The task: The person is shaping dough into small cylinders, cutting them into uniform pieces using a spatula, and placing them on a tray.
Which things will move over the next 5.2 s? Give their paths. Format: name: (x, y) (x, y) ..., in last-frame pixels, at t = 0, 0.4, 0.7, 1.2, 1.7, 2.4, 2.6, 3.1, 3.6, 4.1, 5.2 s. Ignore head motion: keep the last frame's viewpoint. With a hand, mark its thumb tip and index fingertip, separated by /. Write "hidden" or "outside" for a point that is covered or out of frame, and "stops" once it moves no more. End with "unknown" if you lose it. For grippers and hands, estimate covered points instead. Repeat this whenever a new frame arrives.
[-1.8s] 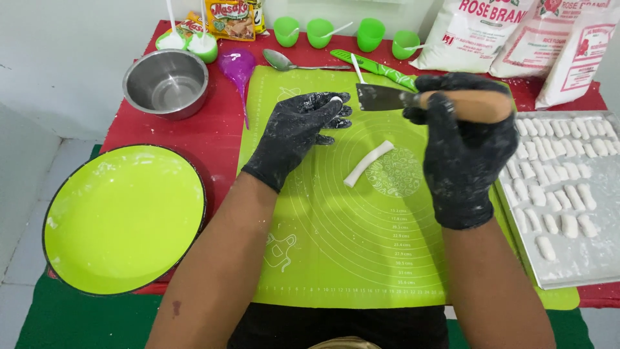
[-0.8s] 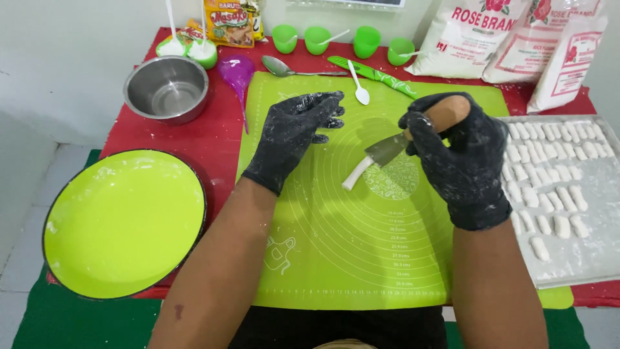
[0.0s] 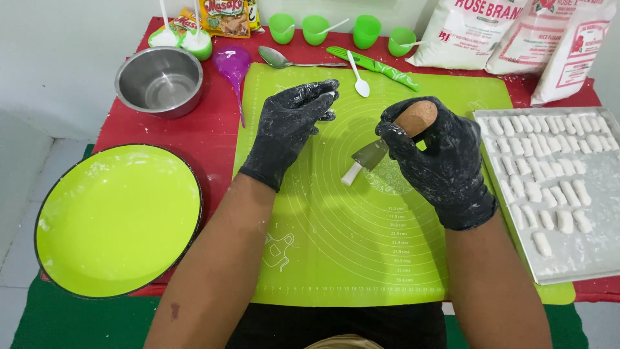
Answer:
metal spatula with wooden handle: (389, 142) (388, 142) (385, 144) (374, 145) (410, 122) (401, 128) (396, 128) (410, 115) (433, 76) (386, 102) (358, 115)
left hand: (332, 94)/(336, 83) (332, 95)/(334, 82) (333, 96)/(335, 83) (332, 95)/(334, 83) (332, 94)/(335, 83) (331, 94)/(334, 83) (331, 94)/(334, 83) (337, 93)/(337, 88) (341, 102)/(336, 85) (334, 95)/(329, 78) (346, 129)/(354, 118)
right hand: (384, 124)/(391, 120) (383, 126)/(389, 121) (379, 126)/(385, 124) (366, 132)/(373, 131) (415, 98)/(416, 101) (398, 107)/(404, 107) (392, 110)/(398, 111) (415, 93)/(415, 98) (472, 65)/(472, 65) (413, 88)/(421, 84) (363, 134)/(359, 113)

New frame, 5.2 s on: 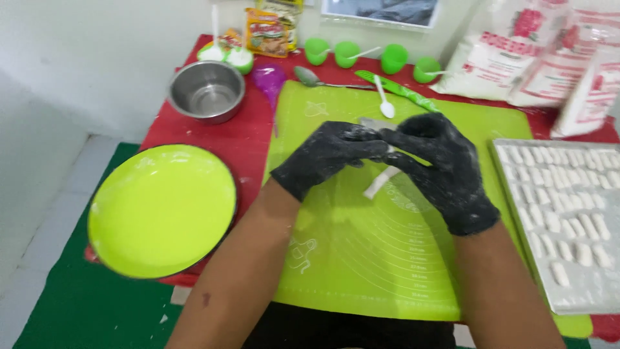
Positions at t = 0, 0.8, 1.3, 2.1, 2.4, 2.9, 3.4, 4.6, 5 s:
metal spatula with wooden handle: (389, 128) (389, 128) (389, 128) (448, 126) (475, 194) (451, 194) (446, 194) stops
short white dough cylinder: (392, 171) (392, 171) (392, 171) (392, 171) (392, 171) (392, 171) (392, 171) (405, 166) (404, 164)
left hand: (374, 145)/(382, 136) (336, 100)/(356, 102) (345, 114)/(351, 87) (386, 154)/(395, 142) (379, 164)/(392, 156) (375, 170)/(396, 156) (372, 173)/(396, 156) stops
right hand: (391, 151)/(389, 131) (277, 181)/(256, 174) (345, 129)/(335, 108) (464, 138)/(450, 121) (496, 213)/(479, 192) (471, 217)/(456, 194) (469, 215)/(452, 193) stops

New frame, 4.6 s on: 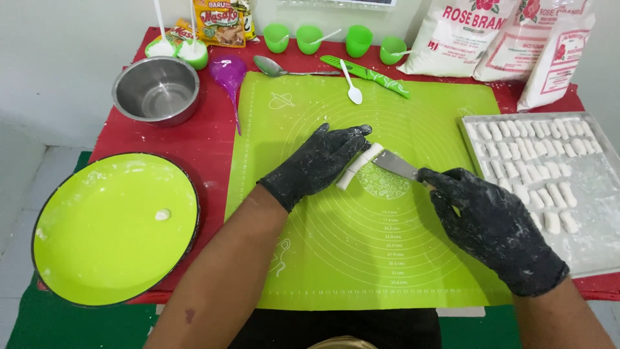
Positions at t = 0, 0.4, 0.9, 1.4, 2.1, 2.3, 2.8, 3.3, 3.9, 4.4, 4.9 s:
metal spatula with wooden handle: (417, 174) (416, 174) (416, 173) (414, 175) (440, 123) (417, 129) (395, 134) (389, 135) (386, 138) (380, 138) (406, 126)
left hand: (344, 162)/(366, 143) (345, 164)/(366, 144) (343, 159)/(363, 142) (340, 160)/(358, 133) (337, 139)/(350, 117) (336, 141)/(350, 122) (335, 143)/(351, 125) (336, 143)/(353, 128) stops
right hand: (440, 193)/(424, 170) (440, 194)/(422, 172) (440, 194)/(424, 172) (435, 194)/(422, 171) (456, 115)/(466, 106) (424, 113)/(433, 111) (398, 123)/(407, 114) (394, 121)/(399, 116) (388, 116)/(396, 116) (382, 121)/(389, 117) (406, 114)/(417, 109)

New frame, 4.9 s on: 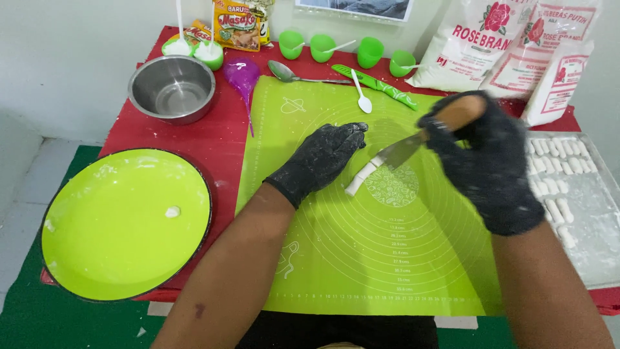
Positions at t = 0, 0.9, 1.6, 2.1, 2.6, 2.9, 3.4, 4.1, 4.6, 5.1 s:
metal spatula with wooden handle: (422, 137) (437, 180) (428, 181) (426, 181) (425, 179) (432, 181) (431, 179) (431, 181) (428, 178) (431, 175)
left hand: (348, 151)/(364, 140) (359, 169)/(381, 153) (353, 169)/(378, 152) (353, 171)/(380, 153) (354, 171)/(378, 154) (352, 169)/(376, 151) (355, 169)/(376, 151) (355, 169)/(375, 151) (355, 172)/(374, 152) (351, 169)/(377, 154)
right hand: (423, 125)/(434, 121) (450, 192)/(447, 177) (442, 194)/(438, 177) (439, 194)/(435, 176) (438, 193)/(433, 176) (443, 193)/(441, 177) (445, 190)/(441, 174) (444, 191)/(440, 174) (443, 189)/(437, 175) (446, 186)/(441, 171)

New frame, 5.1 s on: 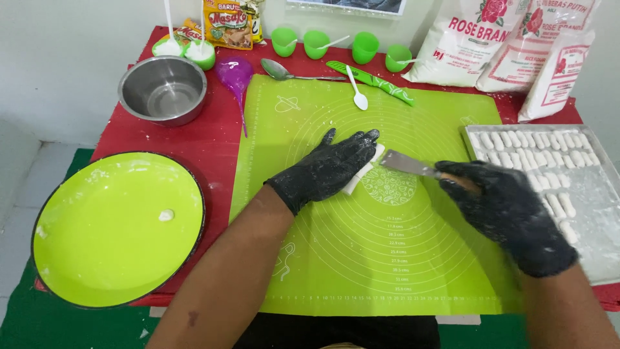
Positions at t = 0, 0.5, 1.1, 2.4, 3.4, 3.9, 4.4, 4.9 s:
metal spatula with wooden handle: (430, 172) (425, 173) (420, 173) (442, 174) (603, 278) (592, 260) (595, 257) (585, 251)
short white dough cylinder: (378, 152) (378, 152) (379, 150) (394, 144) (517, 261) (506, 257) (523, 257) (548, 258)
left hand: (348, 166)/(375, 151) (348, 167)/(374, 153) (346, 166)/(378, 153) (374, 142)/(391, 115) (381, 159)/(396, 146) (377, 160)/(394, 148) (380, 159)/(394, 142) (377, 170)/(398, 155)
right hand: (445, 183)/(440, 168) (442, 184)/(436, 169) (437, 186)/(429, 172) (458, 191)/(453, 173) outside/(606, 269) outside/(598, 255) outside/(610, 245) (580, 262)/(572, 234)

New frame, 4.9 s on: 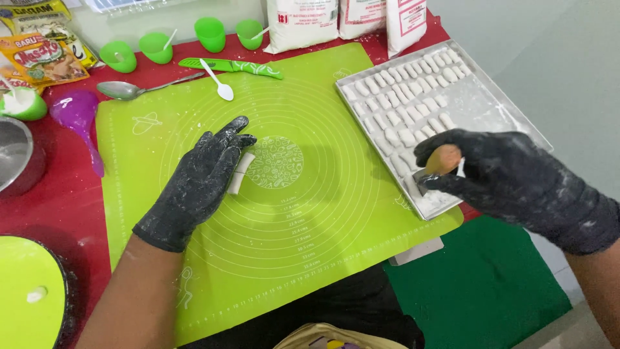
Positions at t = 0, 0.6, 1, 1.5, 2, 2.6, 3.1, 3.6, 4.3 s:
metal spatula with wooden handle: (432, 171) (391, 193) (393, 191) (400, 196) (409, 193) (340, 171) (248, 159) (236, 154) (237, 154)
short white dough cylinder: (413, 186) hidden hidden hidden hidden (428, 181) (423, 185) (420, 188) (416, 187)
left hand: (236, 162)/(248, 140) (229, 167)/(245, 141) (227, 164)/(244, 139) (228, 162)/(246, 139) (229, 163)/(246, 142) (286, 202)/(295, 178) (245, 163)/(267, 166) (233, 158)/(252, 156) (233, 157)/(253, 157)
right hand: (428, 183)/(422, 158) (403, 213)/(382, 177) (403, 211)/(382, 180) (412, 203)/(388, 176) (418, 203)/(391, 170) (354, 198)/(365, 177) (388, 194)/(382, 178) (426, 184)/(421, 164) (422, 177)/(413, 168)

